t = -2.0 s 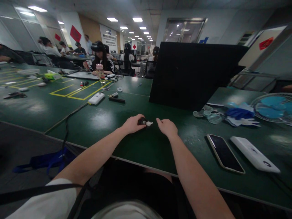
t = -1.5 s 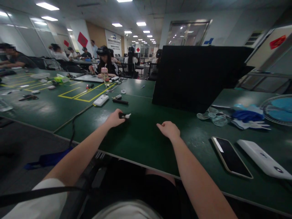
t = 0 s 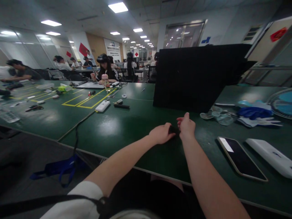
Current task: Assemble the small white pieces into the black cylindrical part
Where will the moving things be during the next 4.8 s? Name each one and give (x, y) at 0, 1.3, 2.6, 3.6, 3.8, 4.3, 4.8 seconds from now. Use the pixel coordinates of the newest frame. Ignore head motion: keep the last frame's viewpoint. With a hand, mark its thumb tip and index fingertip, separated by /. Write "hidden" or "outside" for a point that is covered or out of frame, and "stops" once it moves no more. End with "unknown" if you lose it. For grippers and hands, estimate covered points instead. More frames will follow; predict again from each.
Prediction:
black plastic housing: (172, 130) (146, 127) (145, 127) (117, 115) (108, 115) (103, 112) (119, 111)
white piece with pointed tip: hidden hidden (153, 127) (122, 116) (112, 114) (163, 132) (163, 132)
small round white gear: hidden hidden (148, 127) (115, 117) (110, 115) (113, 124) (113, 124)
left hand: (174, 133)/(170, 126) (148, 131)/(149, 124) (148, 131)/(148, 123) (121, 119)/(119, 114) (110, 118)/(110, 111) (104, 115)/(101, 108) (120, 111)/(117, 107)
right hand: (188, 111)/(177, 119) (149, 128)/(149, 129) (153, 128)/(152, 127) (159, 128)/(163, 130) stops

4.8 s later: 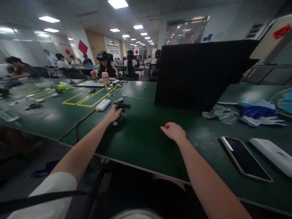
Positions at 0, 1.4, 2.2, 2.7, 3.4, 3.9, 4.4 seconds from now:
black plastic housing: (120, 109) (159, 116) (146, 124) stops
white piece with pointed tip: (167, 132) (167, 132) (167, 132) (167, 132) (167, 132) (167, 132) (155, 127)
small round white gear: (115, 123) (115, 123) (160, 125) (153, 126) (151, 128) stops
left hand: (121, 109)/(118, 106) (159, 118)/(158, 115) (149, 127)/(147, 119) (152, 131)/(151, 122) (151, 131)/(151, 123) (150, 128)/(148, 121) (150, 129)/(150, 121)
right hand: (162, 127)/(165, 130) (177, 112)/(175, 118) (159, 126)/(158, 124) (154, 127)/(154, 127) (154, 130)/(152, 130) (164, 126)/(171, 129) (156, 130)/(156, 123)

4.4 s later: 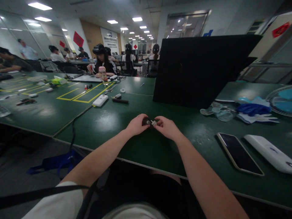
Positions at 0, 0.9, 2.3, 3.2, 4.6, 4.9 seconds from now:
black plastic housing: (146, 121) (145, 121) (146, 122) (146, 122) (123, 109) (155, 119)
left hand: (149, 126)/(148, 118) (148, 126)/(147, 118) (149, 126)/(148, 119) (149, 126)/(147, 119) (124, 110)/(120, 107) (158, 121)/(154, 116)
right hand: (155, 126)/(154, 119) (156, 123)/(154, 122) (158, 115)/(161, 127) (157, 116)/(160, 127) (164, 112)/(165, 123) (175, 110)/(171, 121)

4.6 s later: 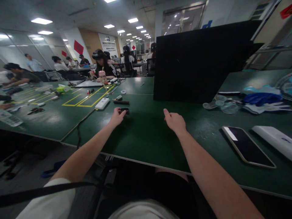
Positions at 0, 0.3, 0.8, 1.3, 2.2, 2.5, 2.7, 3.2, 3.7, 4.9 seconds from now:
black plastic housing: (124, 111) (156, 117) (149, 110) (144, 117) (147, 121) stops
white piece with pointed tip: hidden hidden (174, 135) (174, 135) (174, 135) (175, 135) (160, 121) (150, 121) stops
small round white gear: hidden hidden (161, 128) (160, 124) (148, 122) (147, 121) (148, 122) stops
left hand: (125, 111)/(121, 108) (159, 120)/(155, 115) (149, 111)/(146, 109) (146, 121)/(144, 113) (148, 124)/(146, 117) (148, 123)/(146, 116) (149, 125)/(147, 117) stops
right hand: (165, 110)/(166, 121) (175, 107)/(173, 118) (168, 112)/(170, 120) (159, 125)/(158, 122) (172, 131)/(176, 126) (174, 134)/(173, 131) (163, 121)/(163, 118) (155, 119)/(156, 119) (153, 122)/(156, 122) (160, 120)/(164, 125)

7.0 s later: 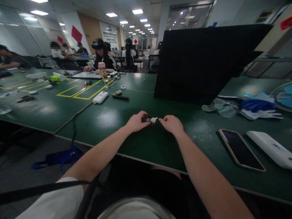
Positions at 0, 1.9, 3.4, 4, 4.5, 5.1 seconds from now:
white piece with pointed tip: (154, 120) hidden hidden hidden (160, 121) (154, 120)
small round white gear: (148, 119) hidden (159, 120) (151, 120) (148, 117) (148, 119)
right hand: (159, 119)/(163, 123) (159, 119)/(162, 123) (159, 118)/(156, 117) (154, 117)/(151, 117) (163, 124)/(164, 124) (157, 119)/(156, 120)

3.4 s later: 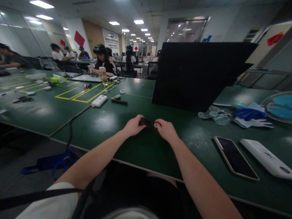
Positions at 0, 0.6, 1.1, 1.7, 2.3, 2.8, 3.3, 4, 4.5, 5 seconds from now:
black plastic housing: (145, 122) (144, 124) (144, 122) (143, 123) (144, 123) (144, 124) (126, 114) (97, 108) (138, 112) (171, 129)
white piece with pointed tip: hidden hidden (158, 126) (151, 125) (152, 125) (150, 126) (132, 114) (114, 113) stops
small round white gear: (156, 125) (148, 125) (145, 122) (145, 124) (146, 124) (146, 124) (131, 122) (111, 120) hidden hidden
left hand: (145, 126)/(144, 118) (147, 129)/(147, 120) (145, 126)/(144, 118) (146, 127)/(146, 120) (146, 128)/(146, 120) (146, 128)/(146, 120) (128, 119)/(127, 111) (101, 109)/(95, 105) (141, 114)/(137, 110) (173, 131)/(169, 124)
right hand: (156, 124)/(153, 122) (151, 123)/(148, 122) (160, 130)/(161, 130) (154, 125)/(153, 125) (155, 120)/(157, 125) (152, 121)/(155, 129) (159, 117)/(159, 128) (158, 118)/(159, 128) (172, 111)/(167, 119) (190, 111)/(173, 116)

